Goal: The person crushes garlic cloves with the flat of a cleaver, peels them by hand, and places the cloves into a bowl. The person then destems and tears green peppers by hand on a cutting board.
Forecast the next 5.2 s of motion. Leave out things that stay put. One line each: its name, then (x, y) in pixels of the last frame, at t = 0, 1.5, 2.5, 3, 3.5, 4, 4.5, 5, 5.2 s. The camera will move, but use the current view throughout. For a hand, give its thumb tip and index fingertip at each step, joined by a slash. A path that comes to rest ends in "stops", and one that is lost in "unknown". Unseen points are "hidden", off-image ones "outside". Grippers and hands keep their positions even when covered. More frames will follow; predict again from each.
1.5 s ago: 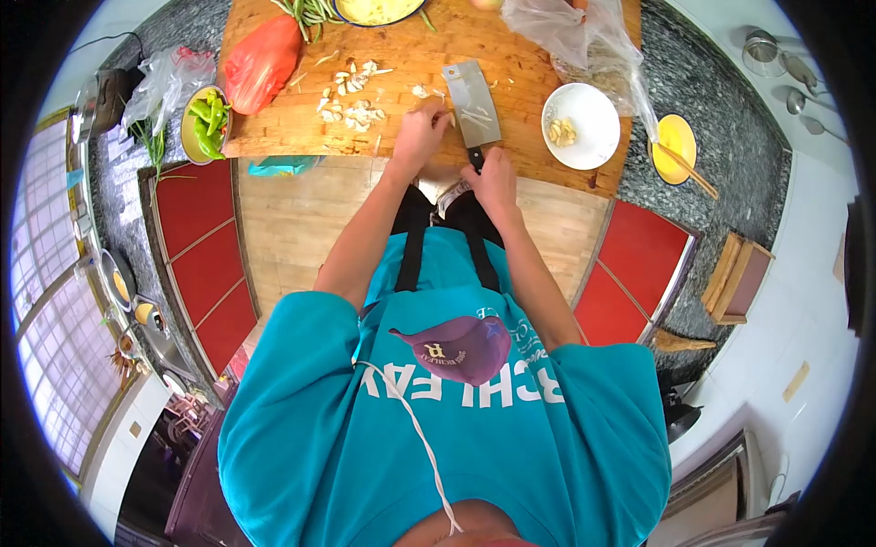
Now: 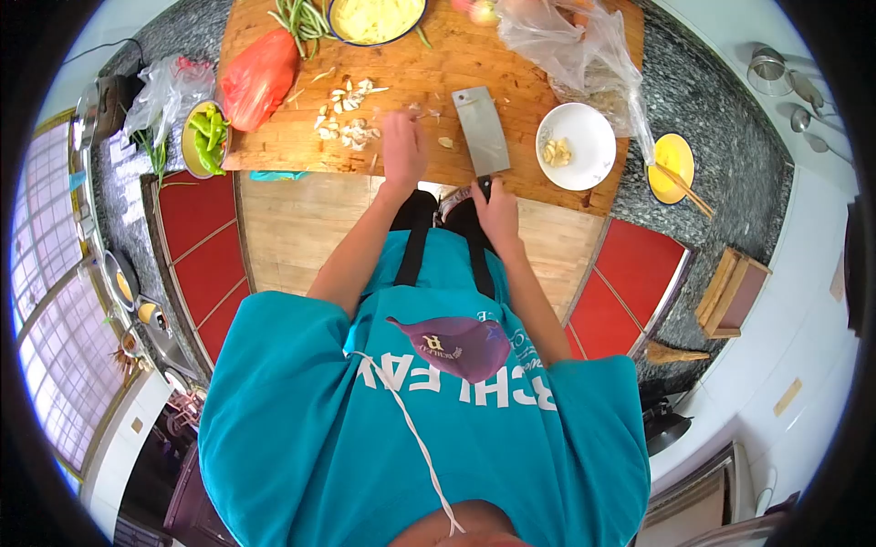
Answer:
garlic clove: (446, 142) (377, 127) (400, 115) (401, 114) (389, 125) (392, 128) (473, 153) (560, 155) hidden
left hand: (421, 125)/(418, 118) (366, 136)/(367, 133) (396, 133)/(396, 133) (397, 138)/(397, 135) (390, 136)/(385, 136) (382, 129)/(384, 135) (467, 142)/(467, 152) (501, 142)/(495, 150) (466, 135)/(450, 145)
right hand: (471, 184)/(487, 188) (379, 119)/(385, 125) (400, 111)/(412, 120) (401, 116)/(413, 125) (387, 122)/(397, 125) (395, 129)/(391, 125) (478, 155)/(477, 155) (557, 161)/(560, 161) (526, 153)/(528, 154)

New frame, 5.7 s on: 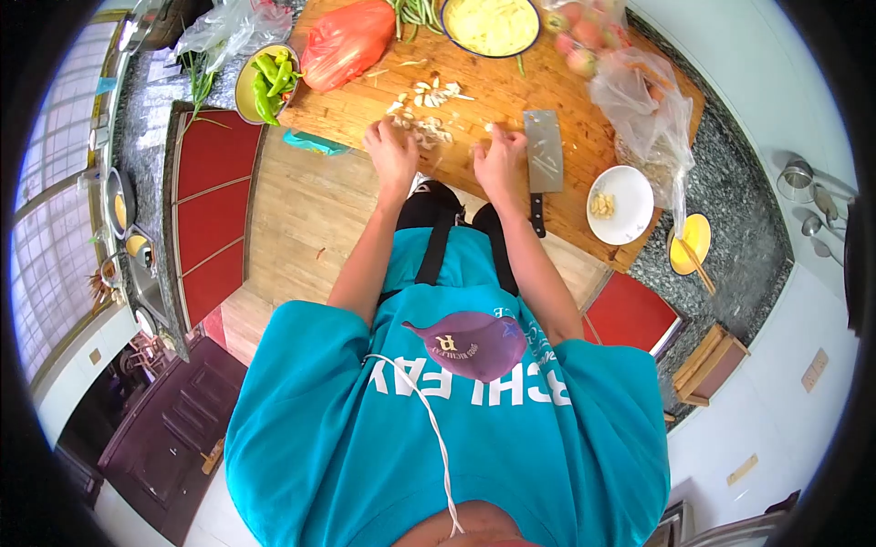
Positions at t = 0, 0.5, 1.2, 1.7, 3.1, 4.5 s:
small garlic clove: hidden hidden hidden hidden (418, 112) (453, 105)
bunch of papery garlic skins: (428, 133) (429, 133) (435, 130) (406, 138) (400, 132) (427, 150)
left hand: (410, 134)/(395, 116) (429, 147)/(423, 117) (412, 138)/(415, 128) (390, 131)/(408, 123) (383, 126)/(394, 124) (419, 138)/(426, 140)
right hand: (482, 145)/(495, 124) (441, 116)/(444, 104) (437, 141)/(443, 130) (455, 133)/(459, 129) (413, 114)/(419, 109) (462, 139)/(469, 140)

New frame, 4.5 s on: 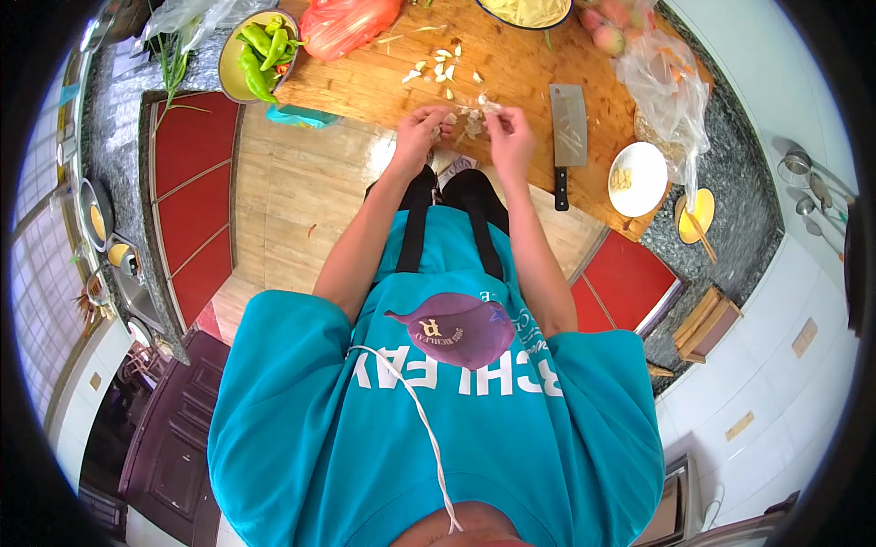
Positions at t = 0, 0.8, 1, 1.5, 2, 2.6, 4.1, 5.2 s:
cleaver with black handle: (568, 134) (568, 134) (568, 134) (568, 134) (568, 134) (568, 134) (526, 135) (537, 135)
garlic clove: hidden (460, 138) (460, 138) (460, 138) (455, 126) (521, 116) hidden hidden
bunch of papery garlic skins: (449, 123) (443, 155) (444, 153) (453, 146) (441, 139) (472, 130) hidden hidden
left hand: (442, 110)/(448, 112) (425, 135)/(442, 143) (436, 130)/(452, 137) (446, 128)/(456, 133) (440, 120)/(444, 129) (485, 106)/(490, 120) (540, 123)/(527, 124) (535, 128)/(522, 125)
right hand: (490, 113)/(496, 113) (459, 142)/(463, 135) (443, 157)/(448, 147) (475, 138)/(475, 128) (459, 129)/(463, 122) (506, 130)/(513, 125) (505, 178)/(521, 180) (544, 172)/(563, 176)

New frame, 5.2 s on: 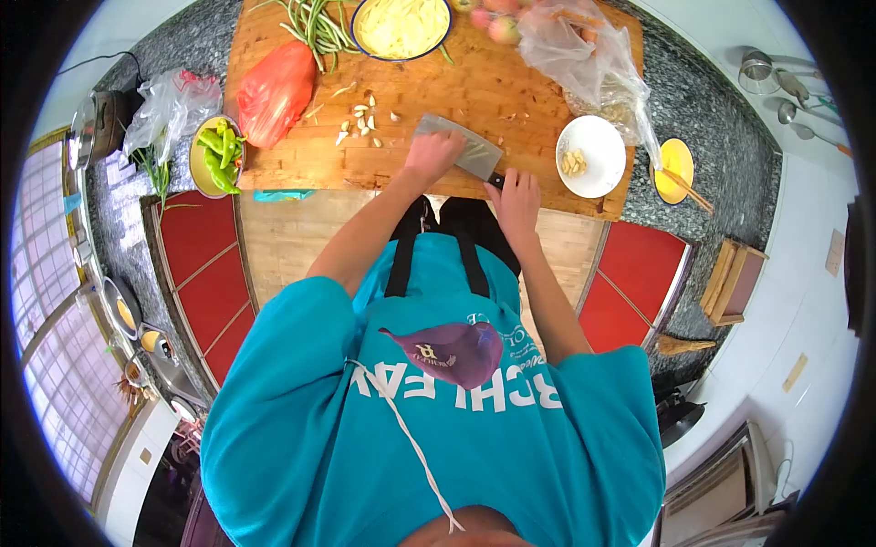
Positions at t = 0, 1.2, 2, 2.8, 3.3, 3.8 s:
cleaver with black handle: (468, 150) (471, 143) (470, 121) stops
left hand: (464, 145)/(451, 146) (457, 154)/(456, 152) (420, 142)/(419, 159) (433, 146)/(434, 146) (419, 141)/(421, 145) (423, 142)/(420, 145)
right hand: (487, 184)/(508, 181) (456, 138)/(465, 138) (489, 160)/(498, 143) (442, 149)/(448, 147) (436, 142)/(431, 138) (433, 139)/(434, 135)

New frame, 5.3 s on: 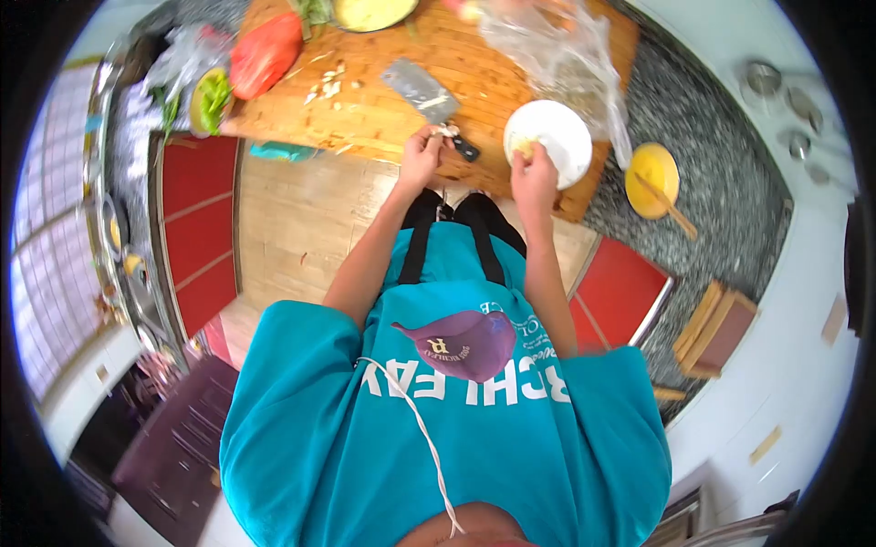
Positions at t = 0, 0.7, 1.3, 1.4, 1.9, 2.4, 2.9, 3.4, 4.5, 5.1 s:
bunch of papery garlic skins: (445, 131) (227, 233) (178, 288) (170, 297) (151, 324) (148, 320) hidden hidden hidden hidden
left hand: (441, 132)/(448, 142) (222, 221)/(225, 218) (181, 288)/(179, 283) (174, 296)/(173, 290) (151, 326)/(149, 320) (153, 320)/(157, 310) (156, 322)/(157, 312) (143, 301)/(145, 298) (192, 197)/(201, 196) (201, 114)/(210, 109)
right hand: (517, 151)/(527, 147) (227, 239)/(221, 227) (175, 294)/(171, 294) (166, 301)/(163, 302) (151, 324)/(148, 325) (139, 327)/(139, 326) (144, 321)/(144, 319) (137, 304)/(139, 301) (201, 225)/(203, 225) (198, 118)/(196, 101)

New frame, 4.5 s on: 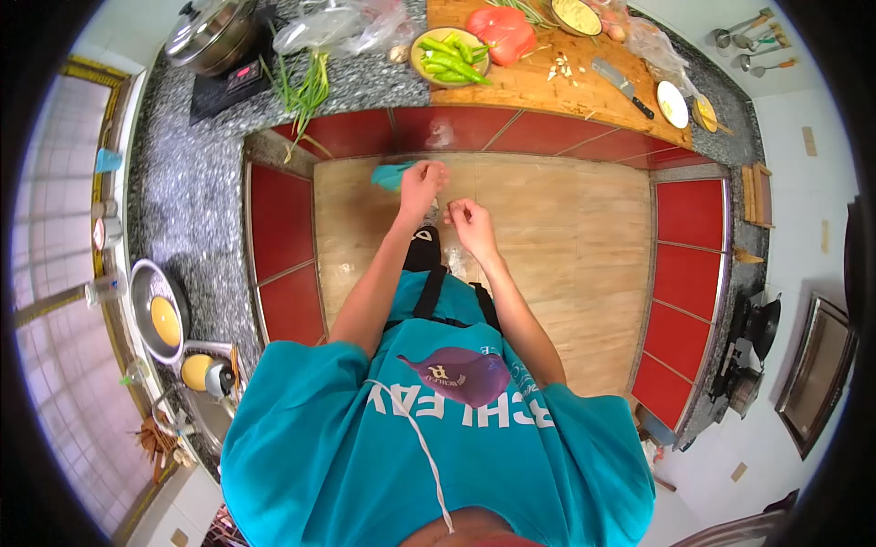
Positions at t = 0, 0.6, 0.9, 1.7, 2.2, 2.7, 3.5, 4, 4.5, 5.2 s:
bunch of green peppers: (443, 68) (438, 61) (431, 64) (436, 65) (432, 50) (540, 62) (606, 84) stops
bunch of green peppers: (458, 55) (454, 51) (443, 53) (469, 50) (494, 34) (579, 74) (612, 90) stops
left hand: (436, 164)/(443, 166) (445, 66)/(447, 66) (437, 62)/(435, 68) (441, 54)/(423, 64) (438, 41)/(426, 44) (547, 48)/(549, 52) (614, 83)/(603, 67) (610, 74)/(603, 61) unknown
right hand: (453, 204)/(447, 207) (455, 64)/(457, 44) (443, 71)/(447, 47) (460, 44)/(460, 41) (485, 27)/(488, 26) (577, 67)/(573, 67) (617, 95)/(617, 90) (626, 92)/(626, 88) (628, 74)/(624, 75) (624, 76)/(621, 78)

